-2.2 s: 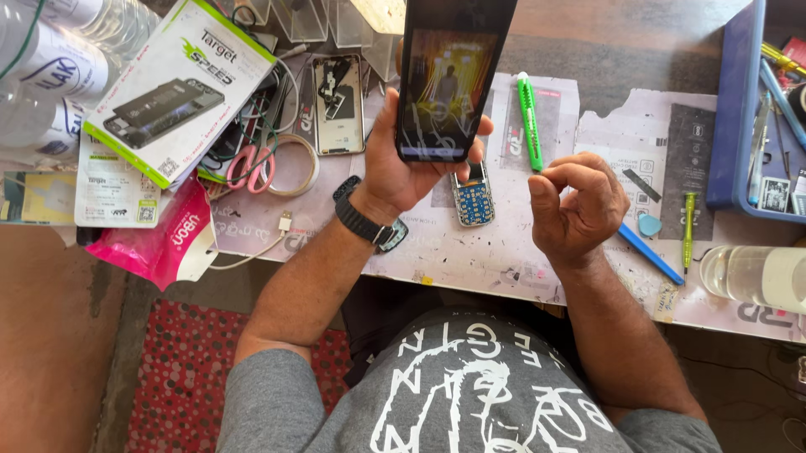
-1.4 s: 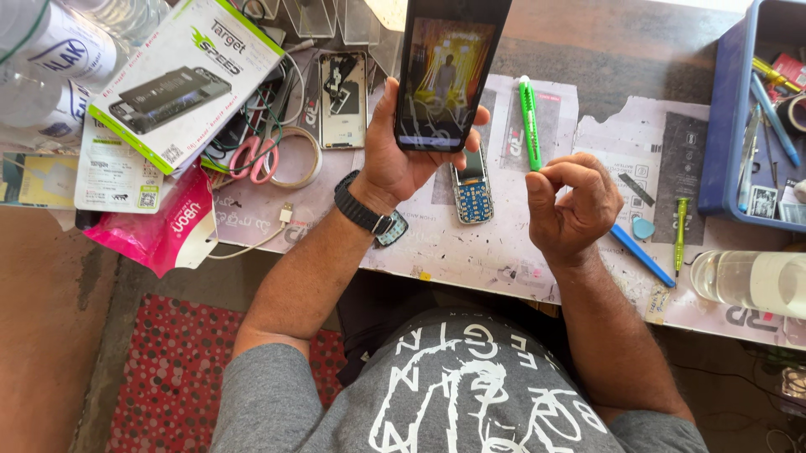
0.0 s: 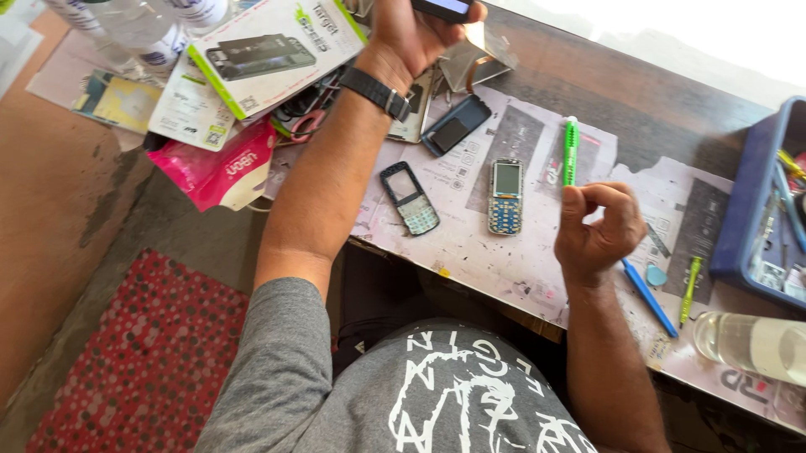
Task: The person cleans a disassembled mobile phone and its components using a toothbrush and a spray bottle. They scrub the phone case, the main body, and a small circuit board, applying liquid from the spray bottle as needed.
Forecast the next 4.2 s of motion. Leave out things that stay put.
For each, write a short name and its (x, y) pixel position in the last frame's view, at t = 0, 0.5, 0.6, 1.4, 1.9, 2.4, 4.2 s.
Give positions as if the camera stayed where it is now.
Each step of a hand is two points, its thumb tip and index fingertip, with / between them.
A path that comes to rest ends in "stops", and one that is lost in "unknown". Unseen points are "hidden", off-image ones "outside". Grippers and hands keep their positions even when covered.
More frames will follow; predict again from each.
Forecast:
black smartphone: (446, 6) (445, 5) outside (479, 15) (484, 19) (477, 16) outside
left hand: outside outside outside (409, 25)/(484, 39) (416, 30)/(486, 42) (412, 25)/(484, 41) outside
right hand: (567, 184)/(583, 194) (552, 186)/(568, 196) (548, 187)/(565, 198) (549, 184)/(566, 196) (550, 185)/(564, 197) (550, 186)/(563, 198) (537, 186)/(554, 199)

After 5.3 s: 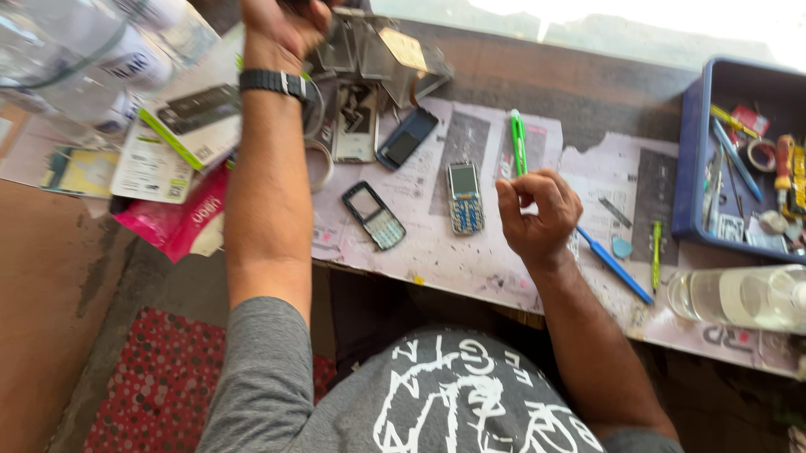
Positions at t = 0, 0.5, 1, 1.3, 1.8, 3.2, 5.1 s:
blue toothbrush: (607, 258) (607, 258) (607, 258) (607, 258) (607, 258) (604, 213) (567, 224)
phone body with screen and blue circuit board: (465, 198) (465, 198) (465, 198) (465, 198) (465, 198) (459, 188) (448, 171)
right hand: (500, 178)/(517, 190) (491, 184)/(506, 193) (505, 233)/(526, 215) (446, 230)/(487, 203) (484, 242)/(516, 221) (579, 235)/(583, 228) (624, 146)/(614, 138)

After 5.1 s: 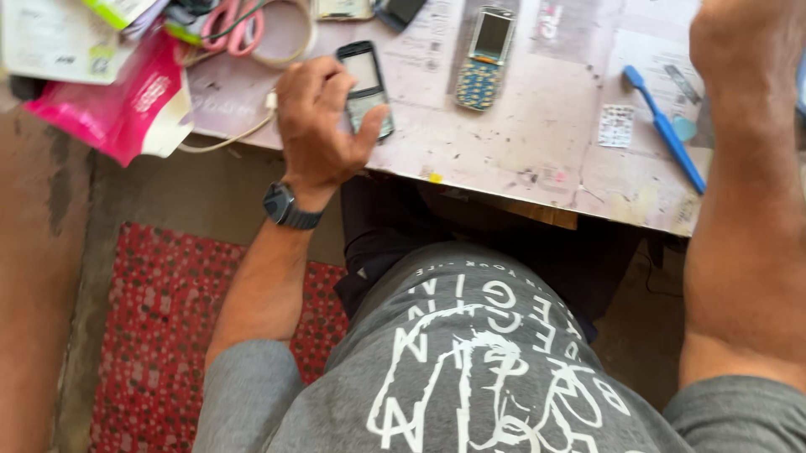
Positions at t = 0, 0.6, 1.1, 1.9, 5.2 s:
blue toothbrush: (664, 127) (664, 127) (664, 127) (666, 74) (623, 72)
dark blue phone back cover: (399, 10) (399, 10) (399, 10) outside hidden
left hand: (389, 107)/(351, 79) (383, 100)/(358, 90) (357, 83)/(344, 90) outside unknown
right hand: (720, 16)/(707, 4) (562, 145)/(563, 107) (492, 69)/(497, 58) (656, 81)/(672, 90) (610, 92)/(611, 97)

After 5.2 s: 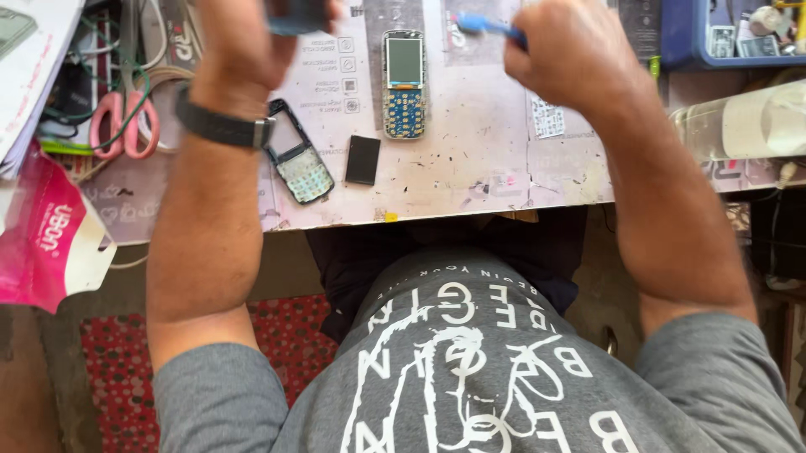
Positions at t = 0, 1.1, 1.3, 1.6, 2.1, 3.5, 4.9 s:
blue toothbrush: (514, 34) (473, 86) (472, 79) (517, 38) (510, 73) (462, 71) (457, 80)
dark blue phone back cover: hidden (468, 71) (475, 71) (476, 77) (471, 69) (472, 23) (426, 84)
right hand: (515, 49)/(519, 53) (498, 81)/(485, 62) (501, 78)/(492, 55) (516, 68)/(509, 47) (531, 78)/(520, 57) (470, 102)/(459, 79) (476, 81)/(465, 76)

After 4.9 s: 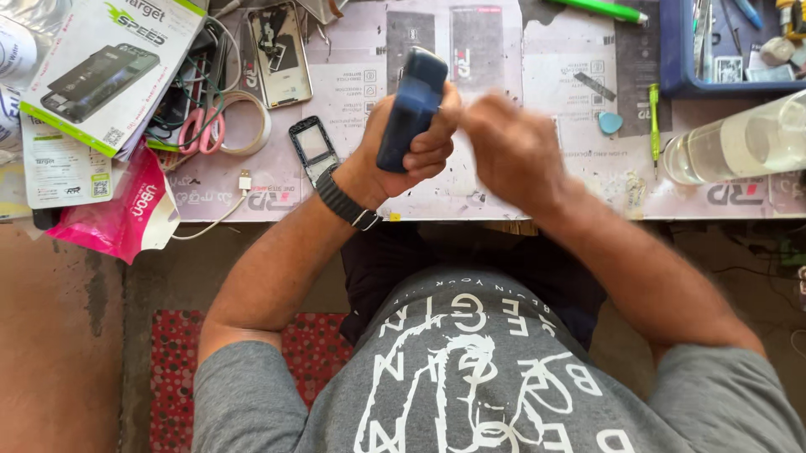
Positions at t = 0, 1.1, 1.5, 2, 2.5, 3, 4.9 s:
blue toothbrush: (453, 112) (489, 147) (490, 150) (483, 128) (464, 139) (439, 190) (708, 119)
dark blue phone back cover: (411, 111) (315, 138) (284, 147) stops
small black phone battery: (367, 173) (367, 173) (374, 165) (379, 131) (403, 150) (401, 165) hidden
clear spray bottle: (743, 145) (743, 145) (743, 145) (743, 145) (743, 145) (743, 145) (700, 91)
left hand: (423, 91)/(444, 108) (313, 155)/(320, 152) (371, 177)/(386, 134) (382, 133)/(369, 111) (387, 151)/(403, 142) (385, 158)/(398, 160) unknown
right hand: (471, 113)/(459, 108) (481, 150)/(490, 138) (482, 151)/(488, 137) (477, 152)/(482, 131) (470, 161)/(460, 145) (467, 174)/(451, 167) (603, 115)/(724, 61)

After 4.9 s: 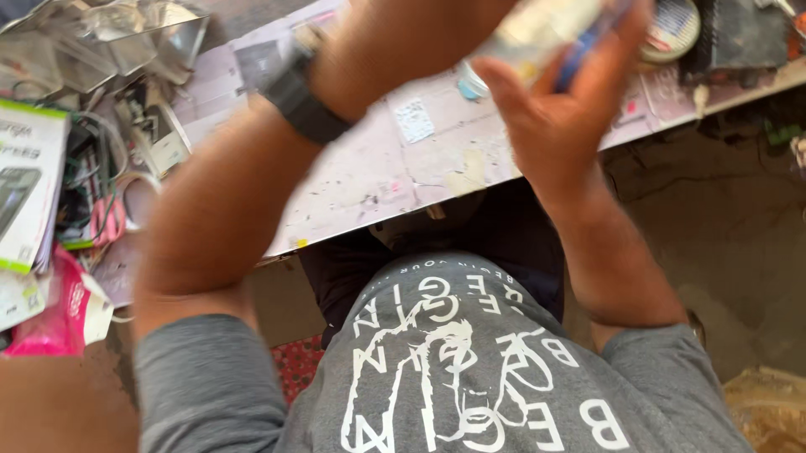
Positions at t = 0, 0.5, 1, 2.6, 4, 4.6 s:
blue toothbrush: (582, 53) outside outside hidden (349, 155) (351, 159)
small black phone battery: hidden hidden outside (328, 140) (329, 174) (327, 178)
clear spray bottle: (539, 31) outside outside stops
right hand: (482, 76)/outside outside outside unknown

